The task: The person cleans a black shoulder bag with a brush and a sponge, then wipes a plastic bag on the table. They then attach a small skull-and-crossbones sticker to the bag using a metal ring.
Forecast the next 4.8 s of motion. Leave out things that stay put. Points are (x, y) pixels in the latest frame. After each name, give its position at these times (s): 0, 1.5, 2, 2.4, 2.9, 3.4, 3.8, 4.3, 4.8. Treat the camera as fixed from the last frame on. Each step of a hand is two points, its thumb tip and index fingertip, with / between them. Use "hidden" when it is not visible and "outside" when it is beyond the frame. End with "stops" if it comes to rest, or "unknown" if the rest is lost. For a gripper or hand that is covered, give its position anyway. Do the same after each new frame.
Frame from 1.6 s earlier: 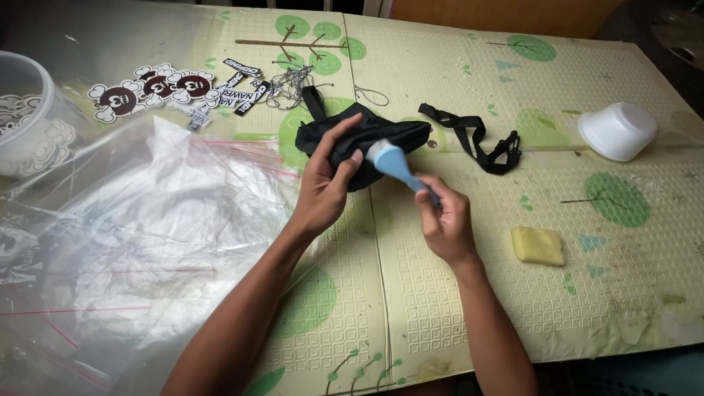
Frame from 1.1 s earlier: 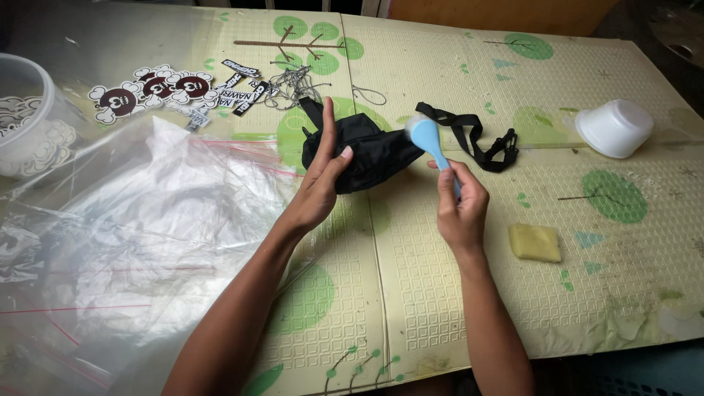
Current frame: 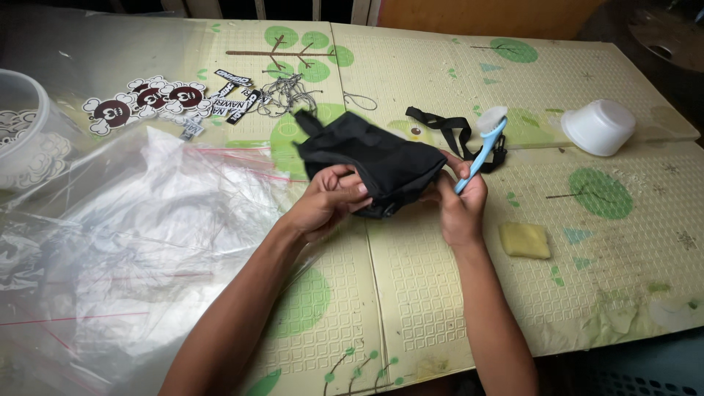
black shoulder bag with white printed patch: (372, 161) (323, 163) (330, 166) (324, 176) (323, 175) (331, 178) (331, 186) (396, 161) (384, 197)
light blue brush: (482, 152) (421, 169) (403, 181) (433, 161) (416, 178) (435, 157) (394, 203) (514, 162) (472, 153)
left hand: (365, 190)/(361, 174) (294, 157)/(325, 143) (330, 195)/(336, 175) (336, 201)/(352, 181) (343, 197)/(357, 185) (350, 192)/(363, 189) (356, 187)/(367, 195) (317, 164)/(297, 120) (347, 183)/(340, 173)
right hand: (436, 171)/(461, 175) (427, 182)/(423, 198) (413, 191)/(417, 208) (430, 173)/(429, 193) (427, 176)/(428, 199) (438, 168)/(436, 190) (370, 208)/(398, 202) (448, 173)/(472, 170) (432, 172)/(465, 182)

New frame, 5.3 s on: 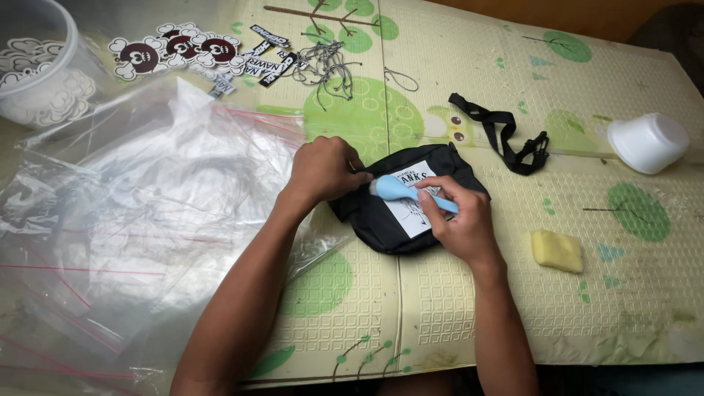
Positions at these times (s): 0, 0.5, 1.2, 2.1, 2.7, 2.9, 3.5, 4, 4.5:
black shoulder bag with white printed patch: (409, 198) (409, 197) (415, 193) (411, 188) (430, 186) (434, 187) (451, 178) (498, 152) (483, 158)
light blue brush: (410, 194) (429, 189) (483, 230) (499, 221) (477, 215) (473, 221) (520, 201) (550, 206) (551, 213)
left hand: (365, 179)/(359, 170) (368, 184)/(366, 173) (371, 180)/(372, 166) (417, 209)/(416, 215) (416, 178)/(412, 196) (408, 180)/(418, 190) (419, 179)/(423, 189) (428, 187)/(439, 180) (428, 195)/(442, 189)
right hand: (426, 190)/(422, 186) (436, 197)/(431, 190) (484, 241)/(482, 232) (503, 235)/(504, 224) (482, 231)/(488, 219) (487, 230)/(495, 218) (519, 219)/(523, 208) (515, 208)/(513, 219) (474, 192)/(505, 218)

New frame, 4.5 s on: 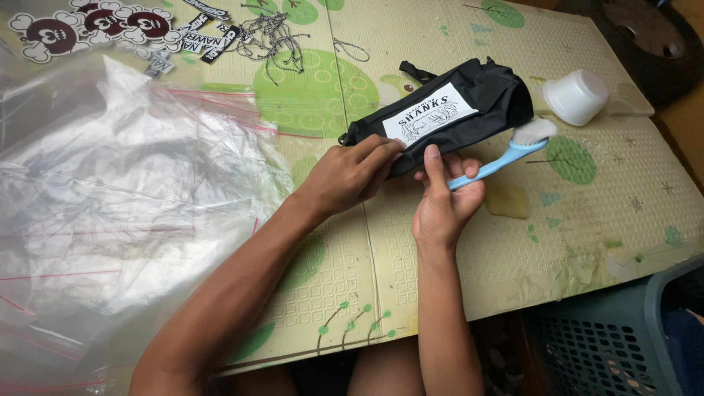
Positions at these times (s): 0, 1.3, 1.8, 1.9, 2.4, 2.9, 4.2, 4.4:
black shoulder bag with white printed patch: (438, 114) (433, 121) (426, 129) (427, 128) (432, 117) (436, 139) (436, 134) (424, 124)
light blue brush: (500, 161) (473, 156) (475, 157) (475, 157) (450, 162) (423, 168) (433, 183) (478, 153)
left hand: (390, 154)/(403, 147) (375, 129)/(380, 125) (388, 148)/(382, 146) (385, 143)/(380, 142) (384, 135)/(386, 135) (385, 139)/(401, 127) stops
right hand: (432, 149)/(462, 171) (406, 166)/(440, 172) (410, 168)/(442, 172) (409, 167)/(441, 173) (380, 168)/(415, 176) (441, 169)/(434, 193) (450, 183)/(448, 195) (475, 162)/(468, 171)

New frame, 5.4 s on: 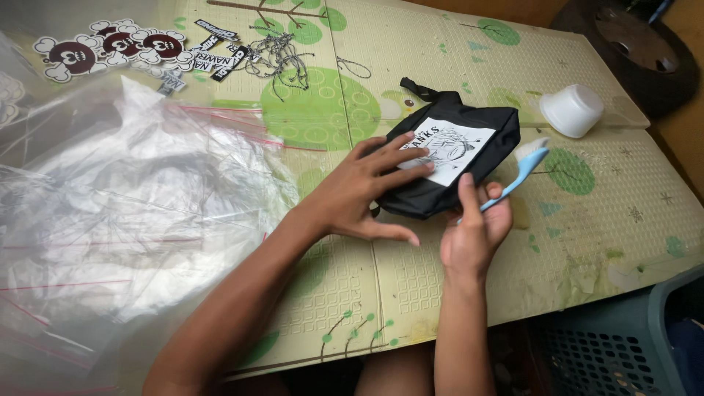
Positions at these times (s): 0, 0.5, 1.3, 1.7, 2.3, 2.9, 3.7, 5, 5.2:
black shoulder bag with white printed patch: (445, 152) (445, 149) (399, 170) (404, 196) (401, 197) (404, 197) (405, 197) (410, 186) (410, 186)
light blue brush: (513, 183) (516, 169) (442, 243) (438, 226) (421, 163) (451, 161) (434, 220) (326, 293) (292, 284)
left hand: (418, 244)/(433, 171) (408, 198)/(389, 155) (368, 196)/(355, 183) (362, 207)/(359, 195) (363, 213)/(369, 164) (367, 215)/(374, 170) (370, 213)/(369, 133) (311, 112)/(294, 110) (269, 94)/(280, 95)
right hand: (467, 176)/(488, 192) (485, 164)/(492, 183) (451, 242)/(442, 248) (446, 221)/(447, 216) (441, 171)/(430, 159) (460, 177)/(452, 164) (447, 222)/(437, 212) (295, 320)/(321, 316) (254, 328)/(273, 305)

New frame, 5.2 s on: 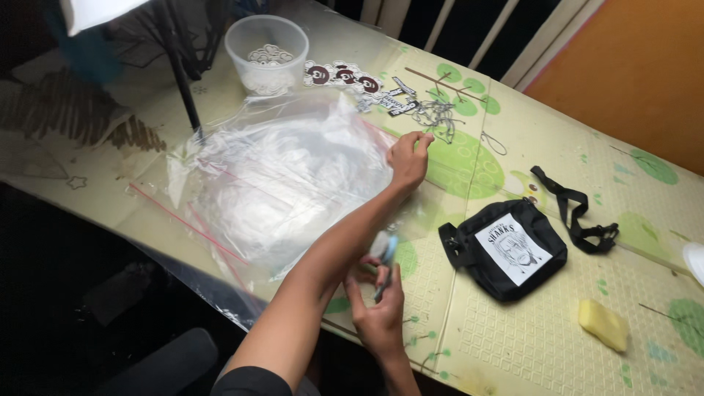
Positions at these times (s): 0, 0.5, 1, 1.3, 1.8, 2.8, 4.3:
black shoulder bag with white printed patch: (510, 249) (510, 249) (510, 249) (510, 249) (510, 249) (510, 249) (488, 247)
light blue brush: (386, 264) (395, 237) (408, 219) (443, 202) (449, 195) (434, 188) (434, 188)
clear zip bag with red seal: hidden hidden (326, 223) (323, 233) (323, 242) (239, 237) (262, 210)
left hand: (428, 134)/(433, 139) (421, 74)/(451, 76) (443, 46)/(481, 52) (447, 89)/(446, 96) (298, 211)/(298, 173) (244, 194)/(235, 171) (385, 167)/(379, 175)
right hand: (347, 278)/(366, 271) (348, 251)/(370, 256) (367, 237)/(384, 240) (395, 216)/(423, 227) (449, 205)/(452, 229) (348, 167)/(346, 156) (520, 248)/(560, 251)

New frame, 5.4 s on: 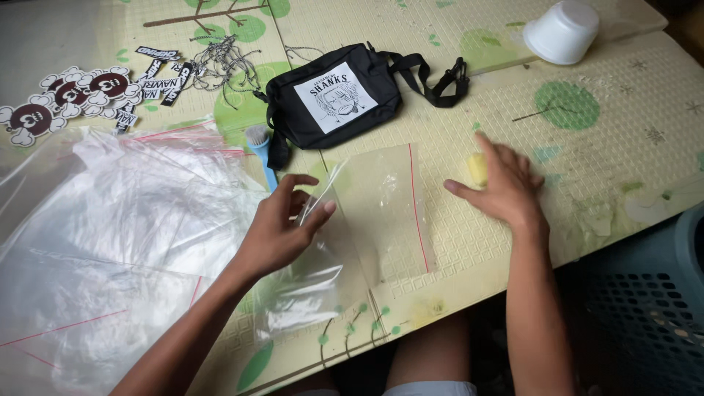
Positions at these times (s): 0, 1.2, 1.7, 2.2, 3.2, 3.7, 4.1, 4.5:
yellow sponge: (477, 168) (425, 224) (410, 276) (342, 260) (364, 245) (336, 235) (371, 221) (478, 191)
clear zip bag with red seal: (347, 233) (381, 235) (387, 236) (379, 223) (388, 224) (391, 225) (392, 226) (383, 233)
left hand: (331, 207)/(316, 186) (357, 307)/(342, 256) (349, 290)/(349, 242) (333, 285)/(333, 239) (346, 286)/(327, 233) (344, 287)/(324, 232) stops
right hand: (447, 177)/(481, 126) (411, 229)/(436, 213) (404, 284)/(417, 240) (338, 267)/(342, 242) (357, 247)/(365, 217) (326, 242)/(333, 219) (363, 223)/(367, 210) (471, 194)/(480, 179)

